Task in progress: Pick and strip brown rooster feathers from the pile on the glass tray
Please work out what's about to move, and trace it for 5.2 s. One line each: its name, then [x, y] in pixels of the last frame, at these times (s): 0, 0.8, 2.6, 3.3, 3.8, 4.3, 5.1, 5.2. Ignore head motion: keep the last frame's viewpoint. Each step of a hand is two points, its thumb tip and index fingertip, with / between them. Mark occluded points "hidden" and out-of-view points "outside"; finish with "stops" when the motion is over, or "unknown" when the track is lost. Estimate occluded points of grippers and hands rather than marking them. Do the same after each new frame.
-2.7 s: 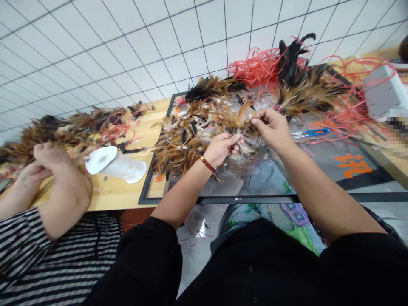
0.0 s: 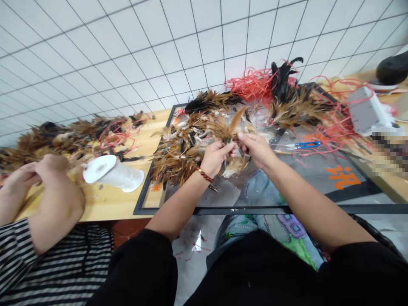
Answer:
small bunch of brown rooster feathers: [229, 130] [218, 128] [247, 111] [250, 113] [251, 114] [246, 113] [244, 110] [242, 106]
blue thread snips: [305, 145] [305, 145] [277, 125] [276, 128] [275, 135] [271, 137] [277, 131] [282, 130]
left hand: [238, 142]/[234, 146] [228, 137]/[226, 139] [256, 112]/[256, 111] [260, 111]/[260, 116] [260, 112]/[260, 118] [254, 109]/[255, 115] [251, 107]/[252, 112] [250, 101]/[251, 108]
right hand: [236, 136]/[241, 146] [260, 143]/[260, 145] [269, 124]/[267, 130] [272, 124]/[270, 131] [272, 123]/[270, 132] [268, 127]/[268, 137] [268, 131]/[273, 133] [277, 134]/[281, 133]

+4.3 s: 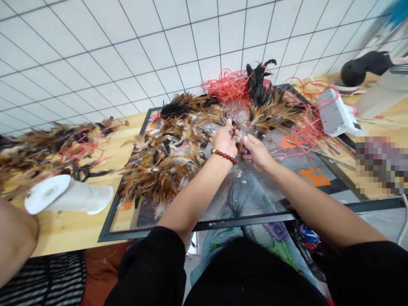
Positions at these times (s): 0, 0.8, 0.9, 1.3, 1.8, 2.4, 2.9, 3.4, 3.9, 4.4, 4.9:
small bunch of brown rooster feathers: [221, 119] [219, 116] [215, 113] [214, 118] [219, 128] [230, 134] [231, 133] [236, 139] [232, 138] [228, 141] [242, 154]
blue thread snips: [246, 144] [252, 137] [259, 135] [263, 138] [269, 142] [275, 146] stops
left hand: [228, 114]/[230, 121] [225, 113]/[227, 118] [223, 108]/[225, 114] [227, 129]/[223, 137] [231, 142]/[231, 145] [236, 147]/[236, 152] [240, 150]/[238, 154] [244, 155]/[245, 160] [239, 147]/[238, 155] [236, 155]/[233, 163] [242, 146]/[242, 150]
right hand: [241, 134]/[245, 143] [243, 138]/[249, 139] [253, 140]/[258, 138] [247, 143]/[246, 140] [244, 144]/[253, 149] [236, 150]/[242, 150] [240, 158]/[239, 148] [239, 149]/[242, 153] [247, 136]/[249, 130] [238, 153]/[229, 152] [239, 149]/[240, 156]

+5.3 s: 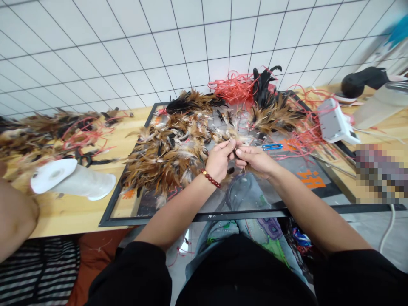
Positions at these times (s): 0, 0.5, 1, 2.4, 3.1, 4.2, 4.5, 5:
small bunch of brown rooster feathers: [236, 156] [227, 140] [211, 148] [212, 150] [196, 147] [210, 148] [218, 151] [213, 148]
left hand: [239, 138]/[241, 143] [209, 124]/[214, 127] [213, 129]/[214, 135] [223, 137]/[222, 144] [195, 123]/[196, 130] [213, 132]/[213, 136] [221, 135]/[219, 139] [212, 130]/[213, 135]
right hand: [236, 151]/[235, 160] [239, 149]/[238, 158] [263, 138]/[263, 139] [243, 139]/[246, 140] [228, 155]/[225, 157] [219, 141]/[225, 142] stops

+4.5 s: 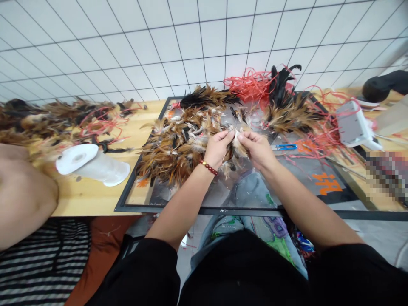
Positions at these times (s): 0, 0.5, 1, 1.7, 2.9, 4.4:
small bunch of brown rooster feathers: [234, 146] [229, 143] [235, 146] [218, 134] [238, 145] [235, 146]
left hand: [238, 131]/[236, 135] [230, 125]/[230, 130] [248, 142]/[240, 150] [221, 116]/[224, 124] [250, 139]/[246, 146] [243, 137]/[243, 145]
right hand: [237, 137]/[240, 139] [236, 137]/[239, 138] [242, 142]/[235, 139] [251, 136]/[253, 133] [254, 131]/[254, 132] [258, 141]/[256, 144]

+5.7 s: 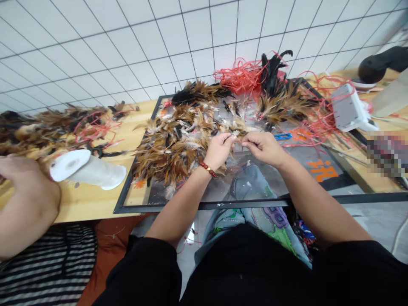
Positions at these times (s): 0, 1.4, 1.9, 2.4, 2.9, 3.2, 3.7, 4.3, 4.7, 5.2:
small bunch of brown rooster feathers: [231, 143] [241, 149] [239, 151] [227, 151] [229, 151] [230, 153] [228, 154] [229, 153] [232, 144] [232, 145]
left hand: [236, 137]/[238, 143] [244, 146]/[244, 153] [246, 153]/[241, 159] [233, 131]/[235, 137] [237, 130]/[234, 138] [243, 137]/[237, 142] [236, 136]/[232, 141] [239, 131]/[235, 139] [237, 132]/[234, 135] [235, 136]/[231, 142]
right hand: [243, 145]/[243, 149] [245, 137]/[245, 143] [243, 142]/[243, 147] [244, 132]/[246, 132] [240, 136]/[239, 140] [239, 137]/[243, 142] [233, 146]/[231, 148] [235, 143]/[237, 141] [238, 142]/[238, 144] [245, 138]/[241, 141]

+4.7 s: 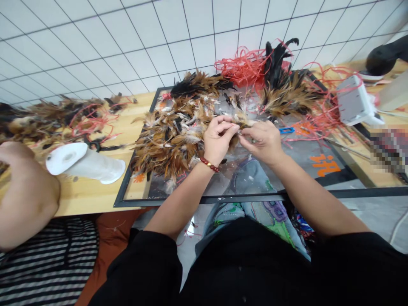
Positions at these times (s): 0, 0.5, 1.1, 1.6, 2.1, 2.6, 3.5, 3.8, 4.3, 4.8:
left hand: [239, 125]/[236, 128] [236, 130]/[233, 135] [239, 135]/[244, 140] [240, 135]/[241, 137] [241, 136]/[237, 131] [238, 135]/[240, 134] [236, 131]/[237, 132] [236, 135]/[235, 138] [231, 119]/[227, 131] [249, 138]/[241, 139]
right hand: [239, 135]/[240, 137] [247, 132]/[243, 135] [249, 125]/[246, 127] [243, 133]/[243, 137] [238, 138]/[240, 138] [241, 137]/[241, 140] [241, 130]/[241, 133] [247, 127]/[248, 129] [242, 132]/[244, 136] [241, 134]/[244, 137]

